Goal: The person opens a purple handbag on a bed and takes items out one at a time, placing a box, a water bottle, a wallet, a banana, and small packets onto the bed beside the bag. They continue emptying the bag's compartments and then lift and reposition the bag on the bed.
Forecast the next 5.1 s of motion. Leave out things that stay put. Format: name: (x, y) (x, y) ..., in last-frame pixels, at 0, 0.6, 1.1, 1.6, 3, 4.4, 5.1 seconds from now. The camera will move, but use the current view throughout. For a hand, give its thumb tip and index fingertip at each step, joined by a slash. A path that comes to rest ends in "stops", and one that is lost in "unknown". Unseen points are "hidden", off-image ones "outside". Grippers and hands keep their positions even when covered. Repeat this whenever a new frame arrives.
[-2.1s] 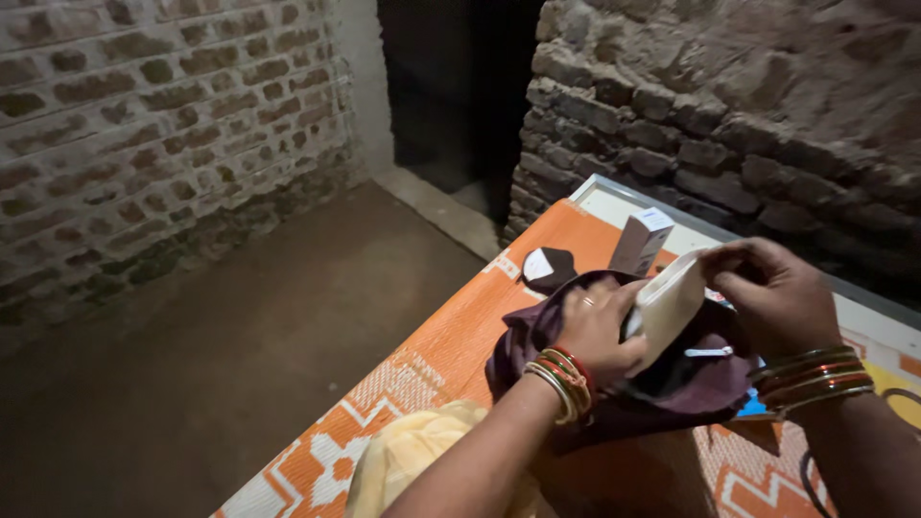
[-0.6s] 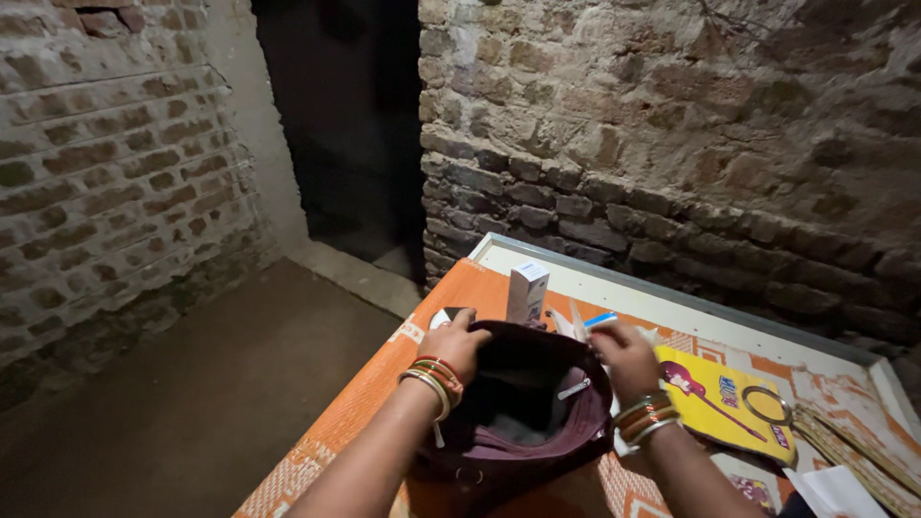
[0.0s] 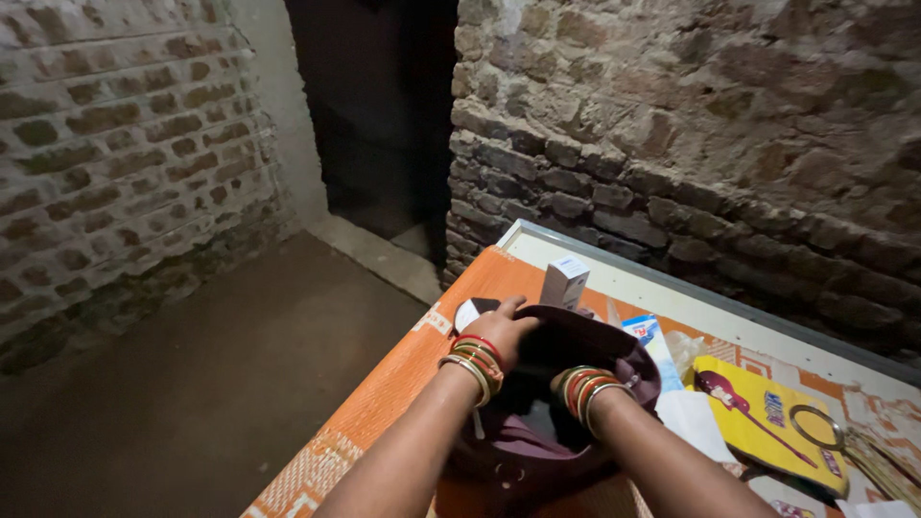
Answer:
purple handbag: (554, 403) (561, 425) (514, 395) (513, 387) (581, 443) (578, 413) (553, 423)
folded white tissues: hidden (595, 383) (730, 360) (691, 441) stops
left hand: (512, 341)/(538, 322) (574, 310)/(570, 306) (656, 342)/(659, 333) (632, 343)/(634, 325) (483, 393)/(494, 376) (541, 345)/(563, 316) (586, 291)/(589, 287)
right hand: (557, 389)/(561, 388) (624, 346)/(612, 341) (754, 335)/(750, 322) (729, 411)/(725, 412) (546, 481)/(539, 470) (564, 411)/(565, 388) (748, 240)/(744, 240)

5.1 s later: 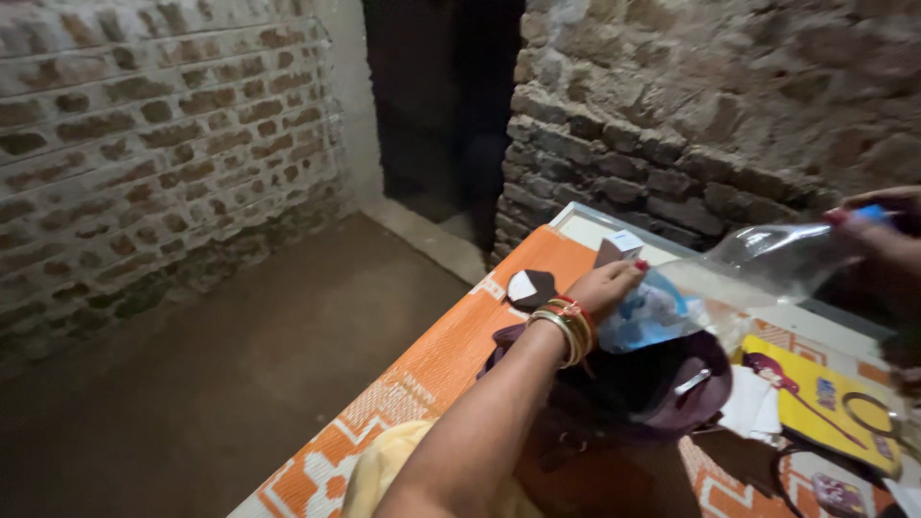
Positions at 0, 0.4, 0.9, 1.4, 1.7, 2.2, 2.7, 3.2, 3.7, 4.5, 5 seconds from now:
purple handbag: (626, 386) (626, 386) (607, 370) (599, 365) (601, 376) (630, 400) (627, 378) (647, 377) (626, 385) (596, 347) (556, 348)
clear plastic water bottle with blue cap: (727, 281) (802, 272) (718, 366) (705, 359) (725, 349) stops
white phone charger with cable: hidden hidden hidden hidden hidden hidden hidden hidden (614, 306) outside outside
left hand: (649, 265)/(650, 263) (661, 262)/(653, 258) (605, 316)/(600, 312) (541, 327)/(573, 300) (554, 324)/(588, 304) (589, 361)/(618, 339) (608, 372)/(637, 339) (611, 369)/(635, 342) (593, 350)/(613, 332) (671, 321)/(675, 332) (778, 251)/(791, 263)
right hand: (827, 214)/(821, 216) (891, 340)/(889, 342) (719, 404)/(722, 408) (727, 382)/(753, 363) (601, 345)/(591, 342) (557, 344)/(578, 340) (595, 359)/(609, 348) (583, 373)/(591, 360) (630, 377)/(631, 360) outside (906, 292)/(864, 286)

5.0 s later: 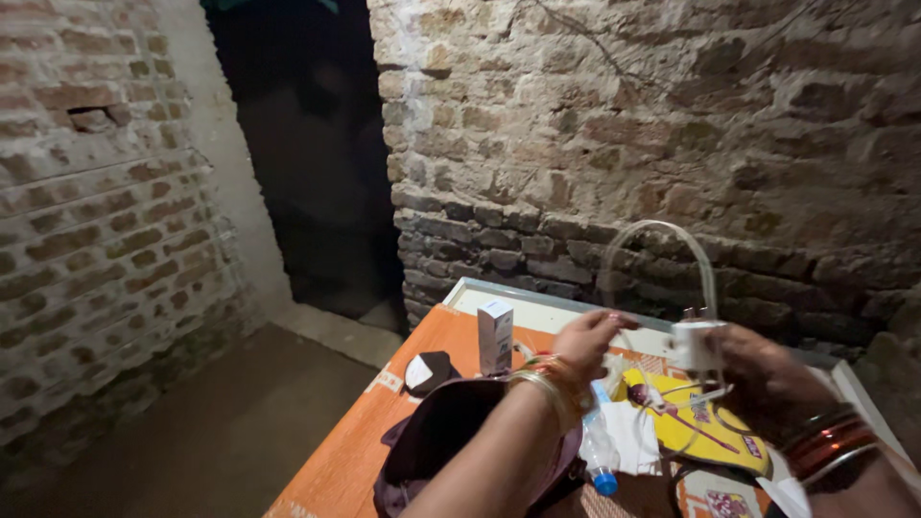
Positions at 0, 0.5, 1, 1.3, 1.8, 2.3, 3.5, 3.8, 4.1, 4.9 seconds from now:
purple handbag: (460, 449) (460, 449) (490, 465) (494, 464) (534, 478) (548, 498) (568, 488) (572, 466) (557, 457) (549, 447)
white phone charger with cable: (696, 345) (683, 391) (645, 455) (654, 478) stops
left hand: (621, 316)/(636, 324) (621, 349)/(623, 358) (465, 418)/(478, 411) (431, 424)/(450, 406) (459, 438)/(482, 407) (460, 449)/(479, 418) (492, 449)/(504, 413) (482, 448)/(498, 412) (463, 460)/(465, 416) (448, 463)/(443, 437)
right hand: (718, 335)/(692, 334) (682, 371)/(681, 376) (637, 444)/(645, 430) (677, 441)/(684, 449) (493, 485)/(495, 484) outside (518, 487)/(513, 463) (498, 510)/(495, 484) (497, 510)/(486, 492) (467, 469)/(480, 456)

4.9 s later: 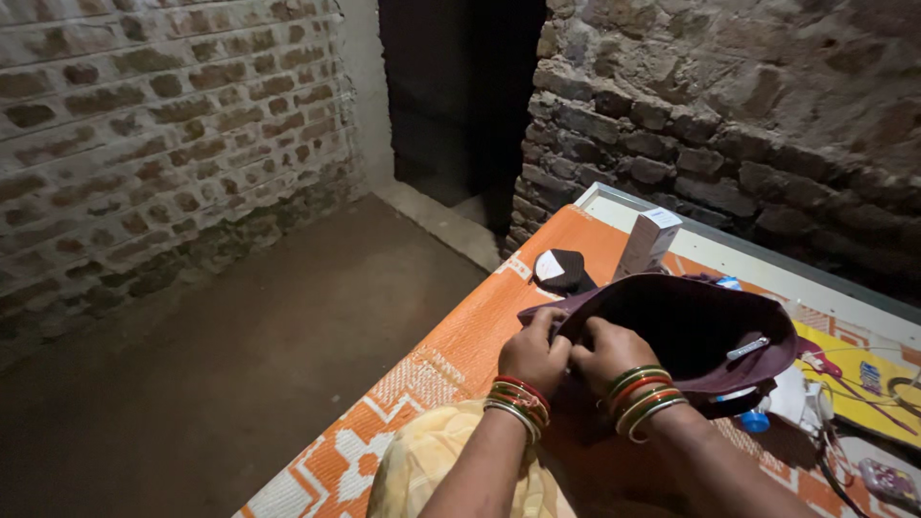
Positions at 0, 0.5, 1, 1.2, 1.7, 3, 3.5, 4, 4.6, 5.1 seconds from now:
purple handbag: (665, 348) (661, 346) (645, 355) (630, 352) (616, 356) (576, 357) (611, 358) (613, 360) (612, 353) (626, 369)
left hand: (562, 337)/(560, 313) (559, 340)/(553, 309) (580, 336)/(570, 287) (619, 333)/(604, 290) (587, 316)/(589, 309) (649, 329)/(636, 329) (569, 340)/(556, 336) (521, 347)/(513, 338) (549, 312)/(557, 297) (557, 370)/(563, 331)
right hand: (577, 348)/(589, 340) (589, 333)/(597, 318) (665, 316)/(673, 308) (656, 318)/(666, 308) (723, 308)/(743, 305) (703, 318)/(706, 311) (708, 309)/(716, 303) (706, 304)/(724, 277) (631, 433)/(644, 436) (648, 427)/(611, 401)

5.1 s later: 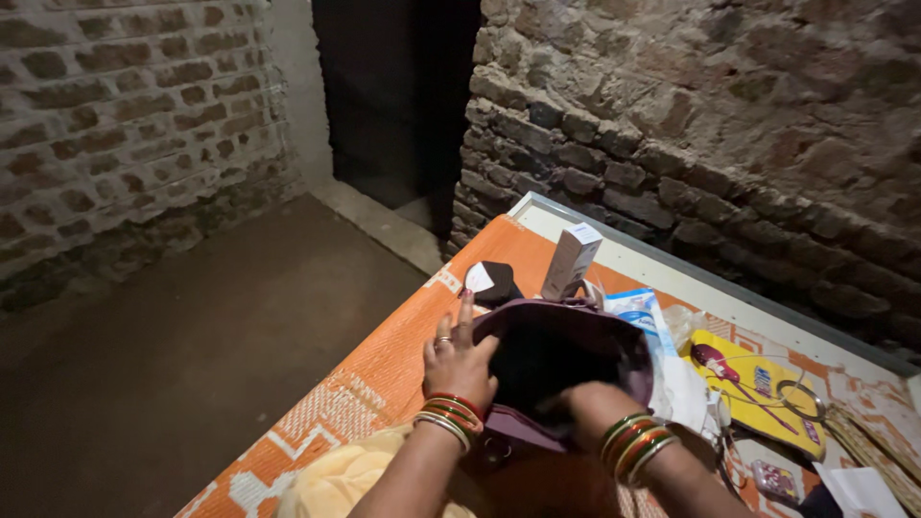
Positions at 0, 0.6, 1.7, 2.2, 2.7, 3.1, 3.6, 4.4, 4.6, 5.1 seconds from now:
purple handbag: (554, 377) (553, 390) (554, 390) (556, 381) (555, 374) (539, 379) (519, 377) (472, 374) (472, 374) (509, 378)
small dark wallet: hidden hidden hidden (544, 388) (519, 408) (575, 406) (686, 406) (725, 441) (733, 426) (736, 434)
left hand: (489, 380)/(494, 341) (493, 387)/(504, 370) (493, 384)/(504, 370) (533, 411)/(524, 372) (523, 381)/(519, 372) (566, 379)/(555, 347) (627, 364)/(623, 357) (633, 375)/(623, 352) (607, 357)/(607, 342) (491, 324)/(496, 310)
right hand: (575, 433)/(542, 408) (575, 421)/(583, 421) (576, 405)/(576, 402) (556, 376)/(565, 364) (550, 396)/(549, 354) (625, 342)/(624, 337) (681, 390)/(668, 365) (706, 449)/(701, 443) (696, 442)/(709, 444) (677, 413)/(679, 405)

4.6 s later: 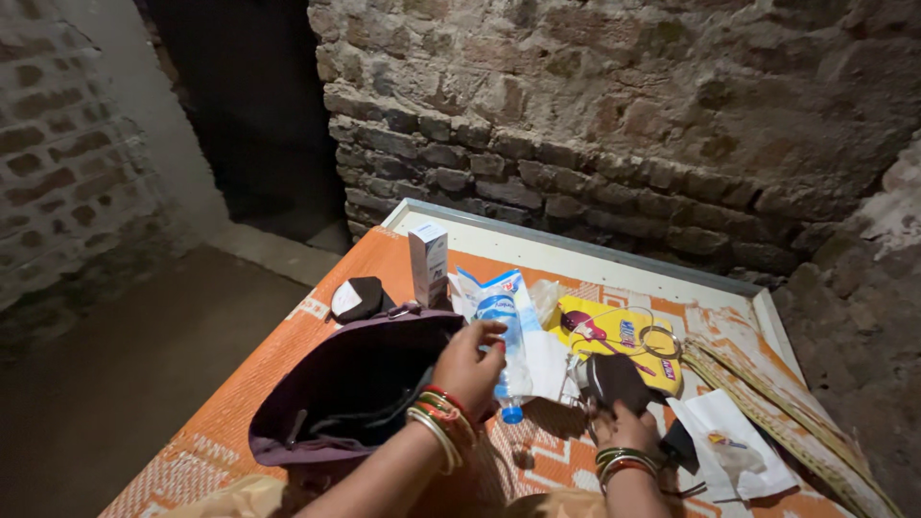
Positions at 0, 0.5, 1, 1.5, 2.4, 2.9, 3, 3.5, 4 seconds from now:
purple handbag: (360, 400) (401, 392) (425, 387) (439, 403) (426, 406) (414, 402) (401, 402) (381, 400) (381, 400)
slim yellow-handled tool: hidden hidden hidden hidden hidden (459, 382) (485, 359) (572, 360) (628, 369)
left hand: (501, 345)/(502, 330) (378, 340)/(383, 325) (383, 398)/(396, 366) (399, 398)/(404, 363) (404, 400)/(417, 363) (416, 399)/(427, 364) (440, 395)/(446, 359) (518, 347)/(510, 350) (518, 338)/(519, 342)
right hand: (620, 402)/(632, 401) (594, 379)/(597, 371) (416, 387)/(424, 377) (460, 468)/(475, 476) (433, 431)/(425, 412) (475, 385)/(459, 373) (489, 376)/(482, 354) (631, 349)/(619, 351) (624, 379)/(622, 391)

